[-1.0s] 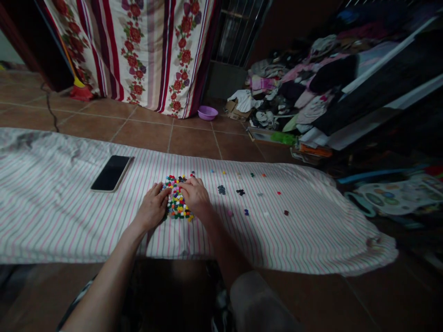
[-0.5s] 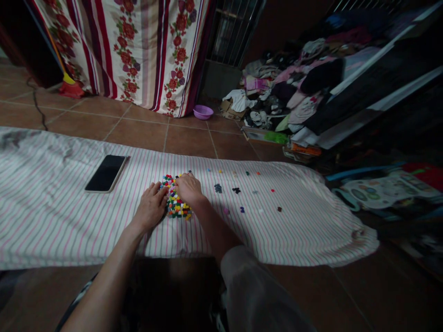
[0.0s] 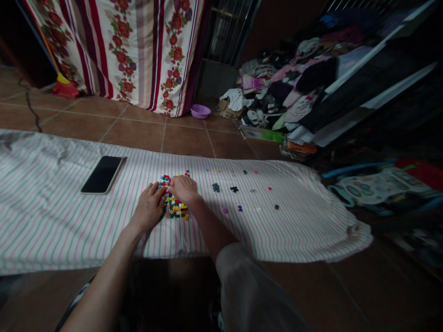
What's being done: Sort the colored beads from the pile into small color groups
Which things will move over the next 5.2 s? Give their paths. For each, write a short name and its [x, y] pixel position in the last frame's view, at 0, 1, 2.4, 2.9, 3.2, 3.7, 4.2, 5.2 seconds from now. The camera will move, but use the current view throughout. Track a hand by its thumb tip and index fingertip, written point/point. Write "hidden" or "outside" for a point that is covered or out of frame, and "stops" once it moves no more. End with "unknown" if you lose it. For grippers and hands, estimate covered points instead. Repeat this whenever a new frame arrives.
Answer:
pink bead: hidden [173, 186] [227, 211] [226, 210] stops
left hand: [163, 195]/[167, 189] [162, 196]/[164, 190] [159, 194]/[161, 190] [159, 193]/[161, 189] [158, 193]/[160, 188] [157, 193]/[160, 188] [151, 198]/[153, 192] [154, 203]/[157, 196]
right hand: [172, 186]/[172, 186] [176, 188]/[175, 185] [230, 217]/[225, 211] [224, 212]/[220, 209] [222, 210]/[219, 207] [220, 210]/[219, 206] [225, 205]/[224, 197] [173, 204]/[169, 202]

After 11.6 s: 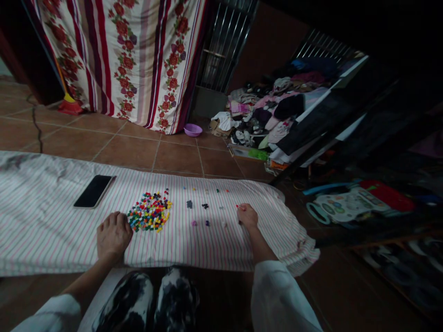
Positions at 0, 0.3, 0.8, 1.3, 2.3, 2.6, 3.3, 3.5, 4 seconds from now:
right hand: [242, 210]/[241, 206] [241, 210]/[240, 206] [239, 208]/[236, 206] [239, 207]/[239, 202] [168, 210]/[164, 204] [166, 207]/[162, 204] [163, 209]/[160, 206] stops

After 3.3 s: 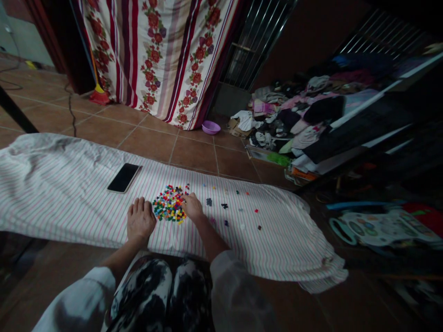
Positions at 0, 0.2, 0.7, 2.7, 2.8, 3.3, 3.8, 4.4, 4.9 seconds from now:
red bead: hidden hidden [184, 199] [262, 215] [261, 213] stops
right hand: [184, 204]/[181, 200] [183, 204]/[181, 200] [183, 202]/[181, 199] [263, 218]/[259, 216] [262, 217]/[257, 214] [263, 215]/[259, 212] [261, 213]/[257, 211] [213, 199]/[207, 197] [184, 203]/[180, 204]

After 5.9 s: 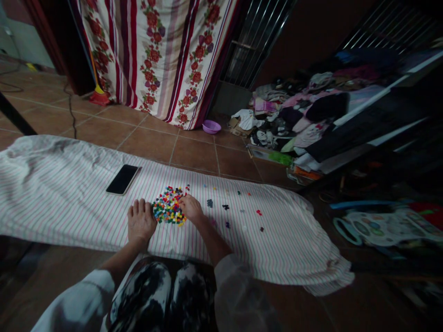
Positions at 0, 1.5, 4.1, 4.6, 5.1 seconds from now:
orange bead: hidden [181, 200] [251, 195] stops
right hand: [181, 204]/[178, 204] [184, 201]/[180, 202] [249, 201]/[246, 192] [249, 201]/[244, 195] [243, 197]/[238, 192]

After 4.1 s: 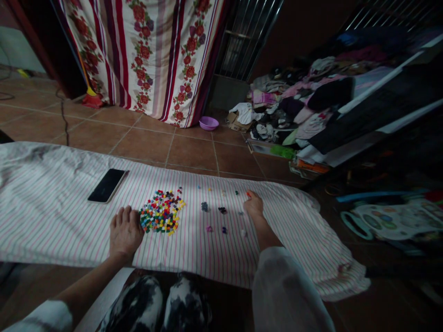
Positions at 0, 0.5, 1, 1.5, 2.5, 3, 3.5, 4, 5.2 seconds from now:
orange bead: hidden hidden hidden hidden hidden hidden [170, 201] [180, 199] [256, 196]
right hand: [248, 200]/[244, 191] [247, 201]/[243, 195] [241, 197]/[235, 192] [187, 210]/[179, 204] [172, 203]/[170, 201] [171, 204]/[169, 202] [170, 203]/[170, 202] [180, 203]/[179, 198] [257, 197]/[252, 194]

